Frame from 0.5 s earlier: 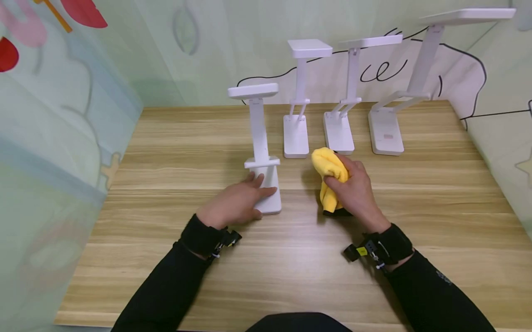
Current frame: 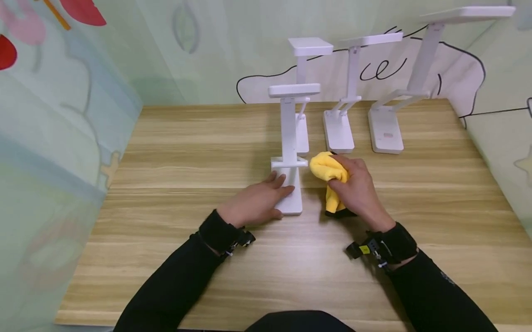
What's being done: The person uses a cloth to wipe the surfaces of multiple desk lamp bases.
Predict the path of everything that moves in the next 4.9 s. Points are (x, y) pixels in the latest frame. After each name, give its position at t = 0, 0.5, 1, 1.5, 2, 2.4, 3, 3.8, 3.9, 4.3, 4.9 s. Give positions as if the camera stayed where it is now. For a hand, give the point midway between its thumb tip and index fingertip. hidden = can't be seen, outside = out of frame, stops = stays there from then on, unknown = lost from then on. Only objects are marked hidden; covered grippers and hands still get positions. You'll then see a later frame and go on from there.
yellow cloth with black trim: (330, 177) (295, 186) (304, 178) (288, 178) (301, 185) (309, 185) (317, 204) (305, 205) (302, 197) (293, 205) (309, 192)
right hand: (335, 168) (300, 182) (312, 177) (291, 174) (304, 180) (312, 182) (314, 196) (307, 205) (305, 196) (297, 208) (312, 194)

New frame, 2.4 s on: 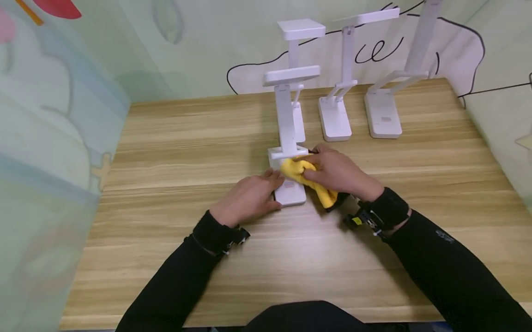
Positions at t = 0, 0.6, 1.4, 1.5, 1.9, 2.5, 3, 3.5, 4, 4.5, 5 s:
yellow cloth with black trim: (306, 177) (315, 196) (303, 198) (300, 189) (291, 198) (306, 185) (298, 174) (303, 177) (322, 179) (309, 173) (311, 196)
right hand: (309, 173) (312, 188) (305, 198) (302, 188) (295, 201) (309, 185) (302, 170) (309, 173) (317, 168) (315, 169) (320, 201)

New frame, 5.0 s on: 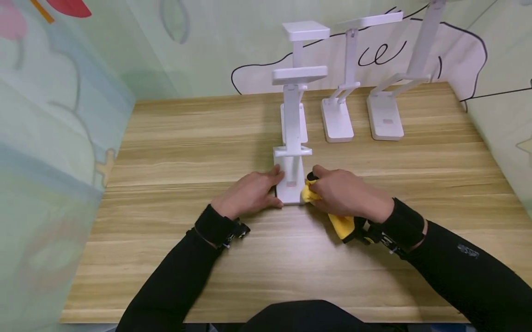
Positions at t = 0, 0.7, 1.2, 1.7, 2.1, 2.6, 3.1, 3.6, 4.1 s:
yellow cloth with black trim: (313, 196) (304, 175) (298, 176) (309, 182) (311, 178) (299, 200) (310, 203) (296, 216) (323, 181)
right hand: (321, 201) (305, 169) (298, 170) (306, 175) (312, 169) (300, 198) (313, 207) (303, 218) (325, 168)

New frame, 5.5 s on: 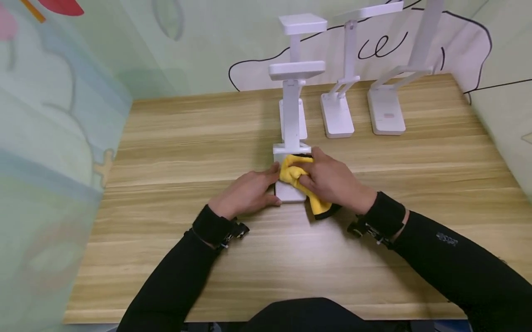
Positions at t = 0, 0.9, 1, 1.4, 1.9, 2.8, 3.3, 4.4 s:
yellow cloth with black trim: (300, 181) (336, 179) (334, 180) (301, 190) (281, 185) (289, 180) (270, 171) (261, 172)
left hand: (289, 186) (290, 185) (291, 186) (294, 172) (285, 176) (293, 180) (270, 175) (264, 172)
right hand: (302, 172) (341, 167) (339, 168) (310, 169) (286, 180) (301, 184) stops

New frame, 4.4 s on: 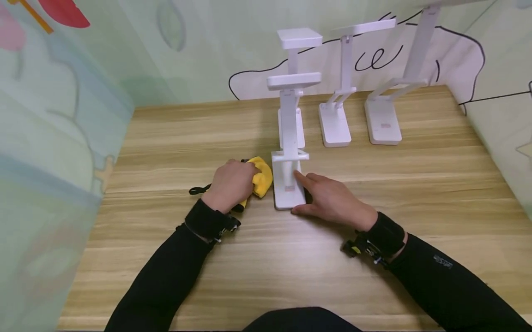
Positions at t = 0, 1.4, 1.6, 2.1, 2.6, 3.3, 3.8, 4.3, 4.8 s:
yellow cloth with black trim: (259, 179) (265, 173) (265, 179) (263, 195) (284, 191) (283, 198) (269, 194) (277, 200) (270, 188)
left hand: (262, 178) (272, 167) (273, 177) (270, 189) (298, 202) (285, 201) (277, 194) (285, 203) (276, 186)

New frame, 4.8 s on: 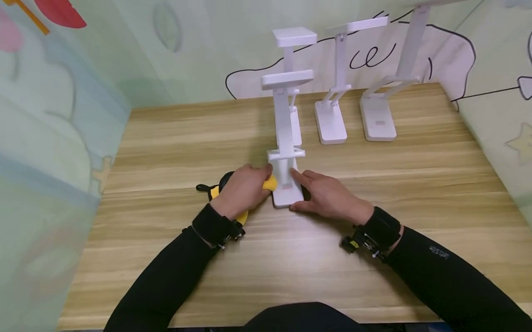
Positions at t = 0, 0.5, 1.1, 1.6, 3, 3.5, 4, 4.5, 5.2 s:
yellow cloth with black trim: (268, 185) (278, 183) (270, 173) (289, 171) (274, 185) (287, 191) (295, 199) (323, 201) (337, 199)
left hand: (274, 183) (286, 185) (279, 176) (292, 173) (281, 184) (298, 183) (303, 195) (291, 194) (294, 195)
right hand: (296, 190) (295, 188) (296, 188) (295, 193) (294, 188) (296, 192) (301, 193) (331, 192) (342, 189)

